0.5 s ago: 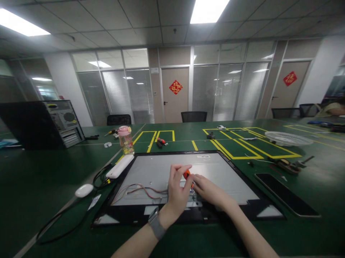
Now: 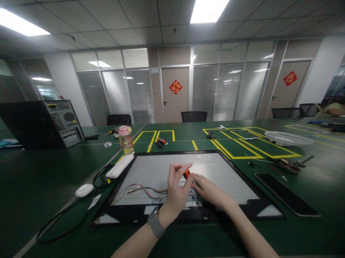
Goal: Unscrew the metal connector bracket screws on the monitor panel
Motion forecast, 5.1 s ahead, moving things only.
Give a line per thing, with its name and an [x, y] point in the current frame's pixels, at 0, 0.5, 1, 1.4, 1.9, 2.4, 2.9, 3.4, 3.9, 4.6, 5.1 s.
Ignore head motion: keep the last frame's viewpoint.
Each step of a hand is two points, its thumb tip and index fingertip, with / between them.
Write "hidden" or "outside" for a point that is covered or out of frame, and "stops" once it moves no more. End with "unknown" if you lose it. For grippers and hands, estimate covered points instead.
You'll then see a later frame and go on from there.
left hand: [190, 173]/[191, 165] [187, 172]/[188, 166] [185, 170]/[186, 166] [187, 173]/[189, 169] [181, 170]/[185, 166] [178, 169]/[184, 163] [183, 172]/[188, 169] [180, 171]/[188, 165] [180, 170]/[185, 162] [186, 170]/[187, 162] [182, 170]/[185, 162]

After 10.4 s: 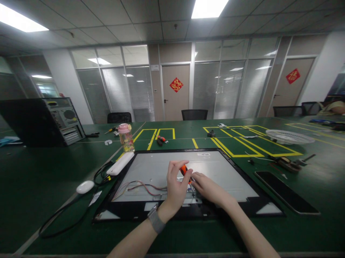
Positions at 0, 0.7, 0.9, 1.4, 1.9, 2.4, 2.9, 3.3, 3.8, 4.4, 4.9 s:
left hand: [188, 169]/[188, 163] [182, 167]/[185, 160] [182, 167]/[186, 160] [184, 169]/[181, 161] [180, 168]/[184, 162] [183, 170]/[186, 165] [187, 170]/[188, 165] [183, 169]/[187, 162] [180, 169]/[186, 160] [183, 169]/[186, 165] [180, 168]/[184, 162]

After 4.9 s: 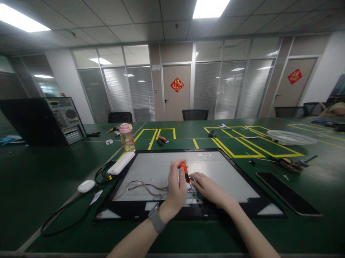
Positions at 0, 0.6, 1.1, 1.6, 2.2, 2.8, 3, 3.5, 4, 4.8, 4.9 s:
left hand: [181, 168]/[185, 162] [184, 168]/[188, 165] [187, 169]/[190, 166] stops

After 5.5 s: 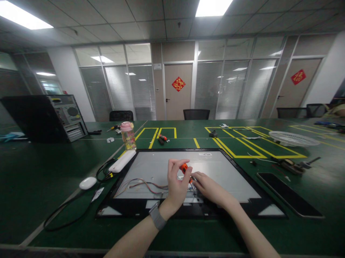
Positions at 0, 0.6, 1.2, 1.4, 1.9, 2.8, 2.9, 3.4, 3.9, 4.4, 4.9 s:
left hand: [189, 168]/[189, 162] [188, 168]/[188, 162] [184, 165]/[185, 159] [178, 164]/[183, 158] [179, 164]/[183, 158] [179, 164]/[183, 158] [178, 165]/[183, 157] [183, 166]/[186, 160] [188, 168]/[189, 162] stops

